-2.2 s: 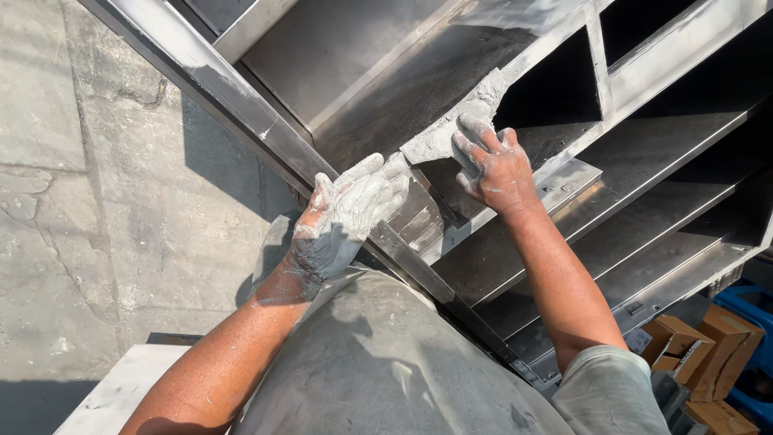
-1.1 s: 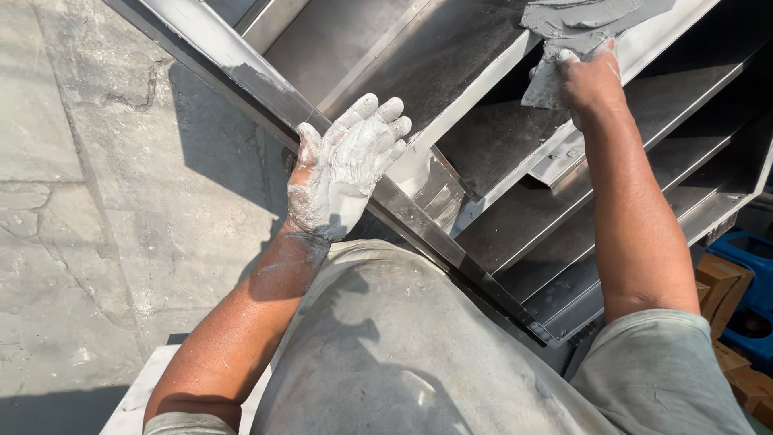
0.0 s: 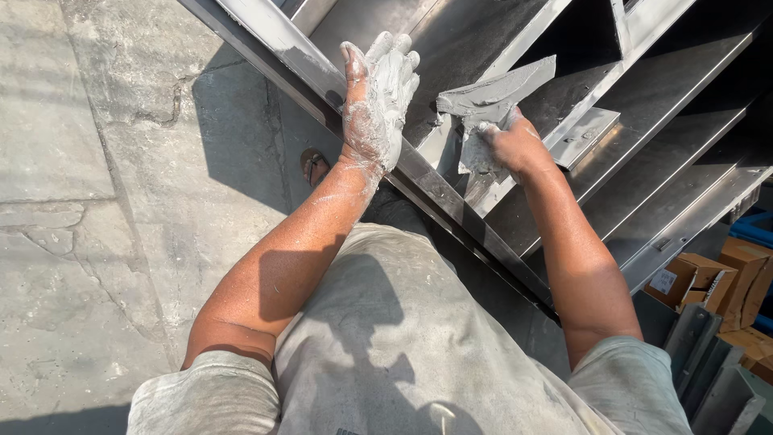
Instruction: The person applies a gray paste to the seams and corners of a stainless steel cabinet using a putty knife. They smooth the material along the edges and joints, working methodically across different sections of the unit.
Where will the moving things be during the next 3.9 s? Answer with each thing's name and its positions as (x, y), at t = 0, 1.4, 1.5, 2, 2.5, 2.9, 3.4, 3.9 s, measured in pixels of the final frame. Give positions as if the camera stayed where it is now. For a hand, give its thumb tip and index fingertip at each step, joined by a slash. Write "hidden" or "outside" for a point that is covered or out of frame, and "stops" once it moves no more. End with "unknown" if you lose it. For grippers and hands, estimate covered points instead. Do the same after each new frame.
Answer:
wide paste-covered putty knife: (490, 106) (505, 140) (477, 134) (494, 103) (453, 109) (604, 173) (626, 199) (572, 116)
left hand: outside (332, 13)/outside (330, 29)/(397, 3) (329, 58)/(393, 24) (294, 91)/(367, 53) (458, 43)/(514, 27) (531, 71)/(552, 81) (459, 116)/(474, 126)
right hand: (465, 109)/(485, 87) (494, 173)/(497, 120) (469, 169)/(458, 120) (490, 144)/(479, 96) (484, 124)/(484, 108) (605, 203)/(591, 168) (624, 238)/(613, 202) (563, 159)/(568, 120)

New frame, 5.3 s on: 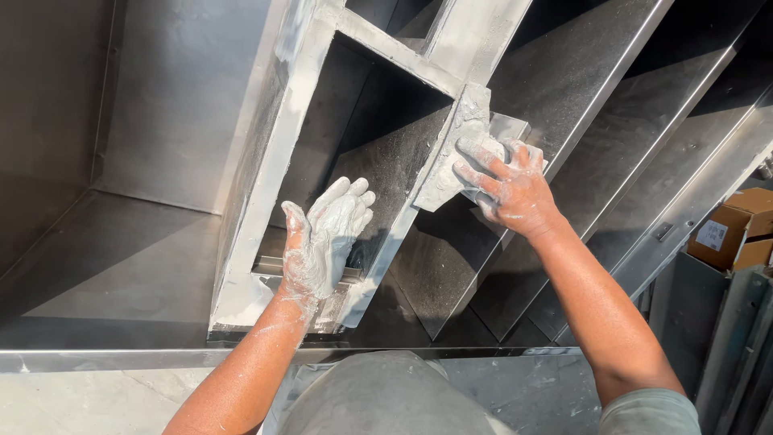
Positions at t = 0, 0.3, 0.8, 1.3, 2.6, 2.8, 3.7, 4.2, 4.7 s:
wide paste-covered putty knife: (466, 151) (483, 157) (497, 95) (390, 284) (473, 295) (481, 330) (457, 52) (471, 46) (529, 115)
left hand: (281, 204)/(344, 181) (287, 213)/(348, 192) (286, 206)/(350, 184) (183, 235)/(275, 178) (463, 246)/(507, 190) (420, 171)/(467, 147) (319, 205)/(378, 194) (327, 202)/(386, 190) (312, 201)/(378, 182)
right hand: (487, 205)/(458, 170) (500, 199)/(472, 171) (522, 147)/(491, 113) (417, 317)/(395, 292) (501, 327)/(466, 283) (536, 359)/(473, 320) (473, 116)/(448, 74) (481, 111)/(462, 70) (540, 156)/(516, 128)

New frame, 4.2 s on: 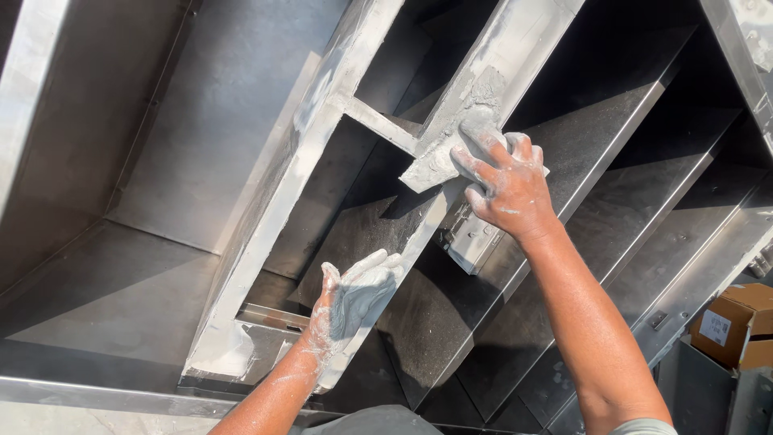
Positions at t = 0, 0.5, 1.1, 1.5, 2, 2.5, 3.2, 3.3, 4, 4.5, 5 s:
wide paste-covered putty knife: (467, 137) (520, 199) (433, 378) (429, 316) (264, 274) (309, 296) (486, 404) (501, 364) (501, 288) outside (470, 254)
left hand: (324, 261)/(381, 254) (309, 258)/(374, 246) (409, 343)/(459, 313) (386, 363)/(389, 340) (273, 334)/(276, 322) (308, 351)/(313, 333) (418, 425)/(435, 406) (452, 404)/(463, 379) (449, 224)/(534, 216) (261, 196)/(363, 159) (325, 189)/(368, 165)
right hand: (475, 192)/(458, 156) (530, 236)/(508, 208) (451, 417)/(410, 379) (459, 380)/(435, 306) (439, 230)/(411, 187) (474, 236)/(441, 194) outside/(551, 369) outside/(518, 354) (504, 339)/(510, 303) (552, 38)/(579, 6) (454, 284)/(462, 262)

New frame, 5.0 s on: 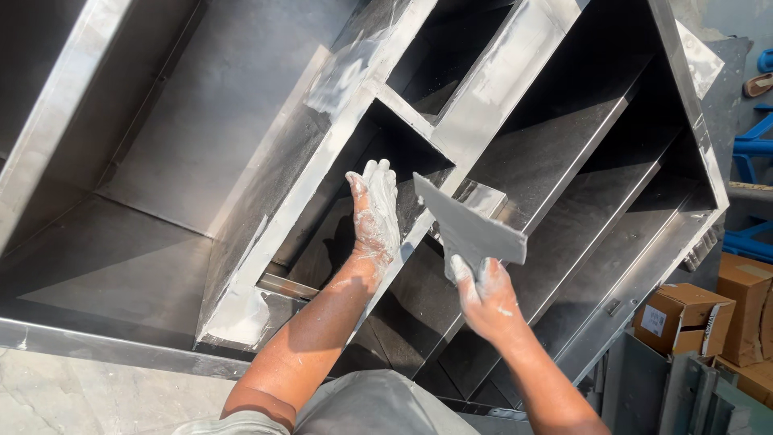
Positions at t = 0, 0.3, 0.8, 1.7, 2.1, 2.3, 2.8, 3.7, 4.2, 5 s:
wide paste-covered putty knife: (471, 237) (491, 302) (499, 234) (534, 157) (502, 64) (543, 128) (487, 112) (516, 71) (549, 26) (529, 31)
left hand: (344, 172)/(376, 155) (359, 185)/(404, 167) (353, 174)/(400, 166) (366, 227)/(415, 243) (414, 250)/(444, 266) (420, 239)/(447, 257) (456, 243)/(475, 246) (449, 246)/(472, 261) (447, 220)/(473, 238) (460, 223)/(466, 231)
right hand: (456, 262)/(462, 244) (495, 337)/(471, 295) (504, 273)/(506, 233) (533, 191)/(520, 157) (507, 115)/(497, 76) (541, 168)/(529, 132) (496, 160)/(484, 127) (527, 124)/(514, 91) (545, 77)/(534, 28) (540, 82)/(521, 41)

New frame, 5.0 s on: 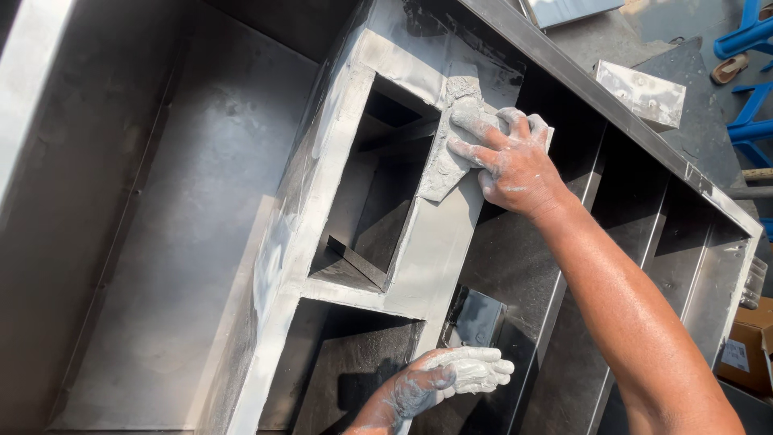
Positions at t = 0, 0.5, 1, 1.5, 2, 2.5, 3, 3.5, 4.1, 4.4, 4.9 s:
wide paste-covered putty knife: (461, 139) (494, 116) (557, 178) outside outside outside outside (482, 121) (483, 115) (498, 122) (591, 171)
left hand: (452, 369)/(466, 356) (451, 367)/(460, 358) (459, 354)/(498, 344) outside/(525, 424) outside/(589, 374) outside/(574, 414) (456, 325)/(492, 311) (443, 372)/(464, 369) (444, 386)/(467, 380) (448, 389)/(457, 386) (469, 373)/(498, 369)
right hand: (491, 182)/(456, 153) (516, 161)/(480, 127) (576, 209)/(536, 179) outside/(529, 434) outside outside outside (490, 157)/(454, 123) (499, 158)/(464, 128) (527, 152)/(481, 130) (568, 198)/(571, 165)

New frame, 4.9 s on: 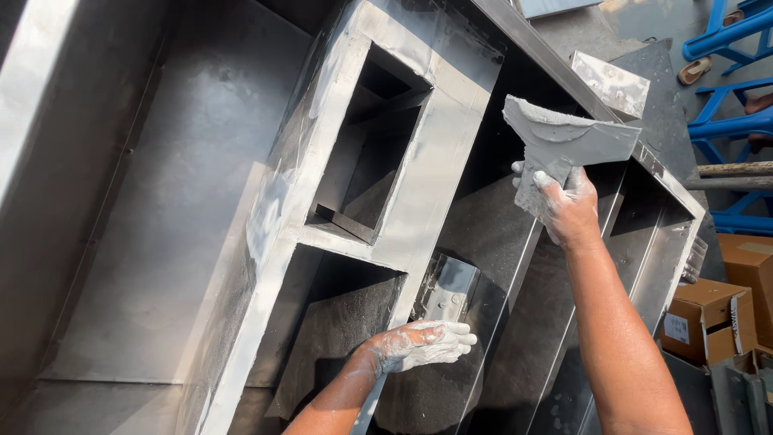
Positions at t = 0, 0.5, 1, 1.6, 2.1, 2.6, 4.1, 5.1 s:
wide paste-covered putty knife: (559, 147) (455, 101) (446, 105) (422, 375) outside outside (427, 385) (460, 243)
left hand: (445, 326)/(470, 326) (461, 310)/(484, 315) (474, 310)/(491, 312) (269, 316)/(327, 262) outside outside (256, 409)/(324, 331) (290, 393)/(346, 366)
right hand: (538, 170)/(543, 142) (436, 111)/(448, 83) (412, 114)/(441, 76) (408, 410)/(415, 378) outside outside (454, 427)/(430, 386) (479, 281)/(454, 257)

